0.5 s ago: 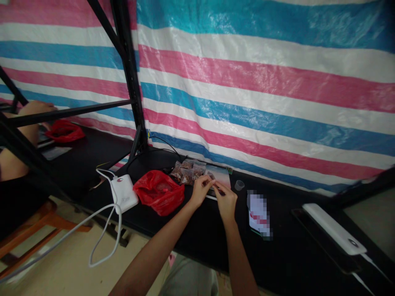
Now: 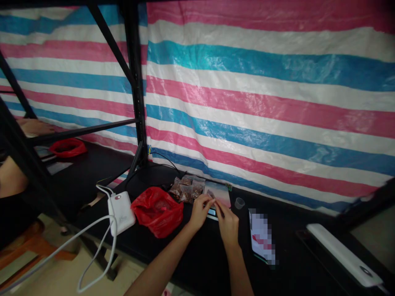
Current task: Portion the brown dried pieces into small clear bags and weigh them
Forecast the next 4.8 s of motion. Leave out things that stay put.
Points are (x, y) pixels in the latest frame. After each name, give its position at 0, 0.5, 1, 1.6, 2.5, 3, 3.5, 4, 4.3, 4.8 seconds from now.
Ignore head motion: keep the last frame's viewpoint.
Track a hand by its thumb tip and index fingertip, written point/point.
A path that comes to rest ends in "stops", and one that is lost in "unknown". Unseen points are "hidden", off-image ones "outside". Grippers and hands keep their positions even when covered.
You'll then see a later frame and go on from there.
small clear zip bag: (212, 205) (214, 233) (203, 242) (186, 220) (169, 191) (164, 202) (158, 204) (155, 207) (155, 209) (156, 202)
left hand: (214, 199)/(214, 206) (217, 225)/(217, 231) (206, 228)/(207, 238) (188, 209)/(191, 214) (158, 193)/(160, 182) (149, 199)/(150, 191) (141, 187)/(142, 187) (158, 198)/(159, 192) (158, 198)/(158, 195) (155, 192)/(157, 191)
right hand: (217, 207)/(213, 200) (218, 227)/(215, 228) (207, 232)/(203, 234) (194, 216)/(192, 215) (176, 187)/(177, 183) (172, 196)/(172, 192) (164, 200)/(162, 193) (161, 200)/(159, 192) (164, 202)/(163, 196) (171, 197)/(170, 196)

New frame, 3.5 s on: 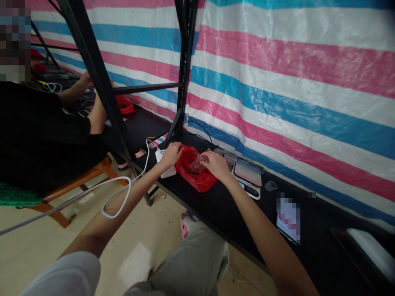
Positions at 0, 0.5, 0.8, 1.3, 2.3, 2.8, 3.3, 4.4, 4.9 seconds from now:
left hand: (183, 148)/(183, 148) (200, 160)/(200, 155) (199, 160)/(198, 158) (197, 155)/(197, 154) (195, 157)/(195, 157) (195, 160)/(193, 160) (196, 163)/(193, 162) (197, 166)/(195, 162) (198, 165)/(195, 166)
right hand: (202, 163)/(201, 157) (201, 162)/(199, 156) (203, 164)/(202, 160) (208, 162)/(207, 161) (206, 164)/(206, 164) (207, 164)/(208, 166) (208, 165)/(208, 167) (211, 161)/(210, 162) (208, 161)/(207, 162)

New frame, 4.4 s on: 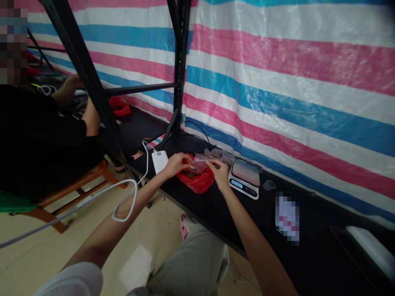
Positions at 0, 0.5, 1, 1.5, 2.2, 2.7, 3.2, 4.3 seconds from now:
small clear zip bag: (199, 164) (199, 166) (198, 162) (199, 160) (203, 156) (217, 153) (252, 160) (249, 162)
left hand: (194, 167)/(192, 164) (194, 166)/(192, 167) (193, 163)/(190, 164) (190, 165)/(189, 164) (192, 163)/(192, 159) (207, 161)/(205, 162) (239, 164)/(239, 166) (242, 169)/(239, 171)
right hand: (208, 162)/(207, 162) (205, 162)/(203, 163) (204, 167)/(204, 166) (205, 166)/(204, 166) (207, 164)/(206, 164) (221, 165)/(220, 166) (255, 171)/(251, 172) (250, 173)/(248, 174)

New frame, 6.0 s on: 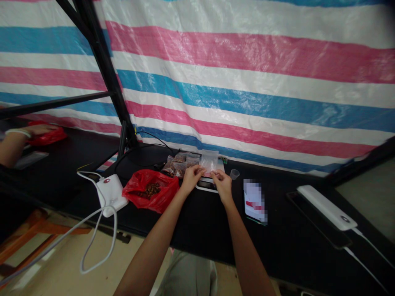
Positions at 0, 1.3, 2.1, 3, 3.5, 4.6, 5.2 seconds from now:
small clear zip bag: (209, 162) (235, 160) (259, 174) stops
left hand: (206, 170)/(205, 171) (196, 164)/(201, 164) (203, 171)/(206, 164) (207, 172)/(210, 168) (203, 169)/(205, 167) (200, 168)/(203, 167) (182, 161)/(183, 160)
right hand: (211, 172)/(211, 172) (241, 170)/(235, 168) (216, 166)/(216, 164) (216, 169)/(210, 170) (218, 167)/(212, 167) stops

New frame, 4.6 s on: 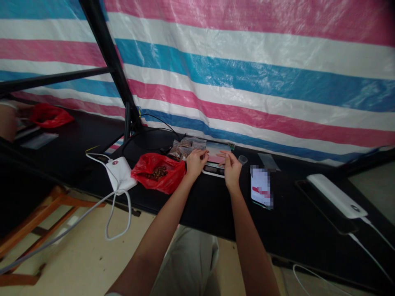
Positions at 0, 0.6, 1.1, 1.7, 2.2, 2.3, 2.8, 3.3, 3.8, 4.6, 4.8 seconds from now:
small clear zip bag: (185, 152) (185, 152) (184, 149) (220, 160) (216, 158) (214, 161) (216, 166) (217, 164) (213, 163) (217, 163) (222, 161)
left hand: (207, 154)/(209, 153) (189, 146)/(189, 145) (190, 153)/(189, 149) (217, 160)/(225, 153) (218, 157)/(217, 158) (217, 155)/(214, 156) (218, 160)/(215, 165) (219, 159)/(218, 160) (215, 155)/(213, 159) (216, 160)/(212, 166) (215, 163)/(212, 169)
right hand: (227, 154)/(221, 152) (224, 155)/(220, 152) (225, 155)/(221, 153) (221, 155)/(220, 149) (221, 159)/(217, 150) (221, 158)/(220, 148) (216, 158)/(213, 155) (221, 156)/(217, 153) (214, 160)/(212, 157) (220, 157)/(217, 158) (227, 155)/(224, 156)

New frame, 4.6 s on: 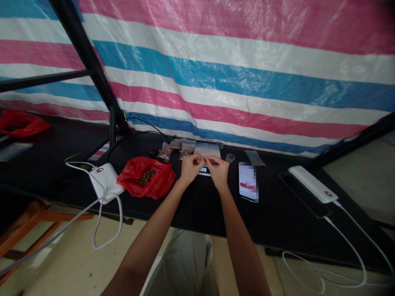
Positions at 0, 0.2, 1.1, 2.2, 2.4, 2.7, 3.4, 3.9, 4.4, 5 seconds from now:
small clear zip bag: (204, 163) (210, 160) (158, 161) (145, 168) (142, 171) (138, 174) (140, 173) (142, 172) (141, 170) (140, 169)
left hand: (204, 160)/(200, 166) (203, 163)/(201, 169) (144, 159)/(152, 160) (112, 157)/(116, 157) (112, 160)/(114, 154) (130, 166)/(129, 154) (134, 164)/(133, 162) (133, 165)/(134, 161) (131, 166)/(132, 165) (128, 162)/(129, 163)
right hand: (208, 157)/(205, 158) (214, 154)/(212, 155) (168, 159)/(168, 157) (151, 167)/(150, 158) (147, 167)/(145, 160) (141, 168)/(141, 161) (145, 163)/(147, 163) (150, 163)/(150, 163) (153, 167)/(154, 167) (151, 167)/(152, 164)

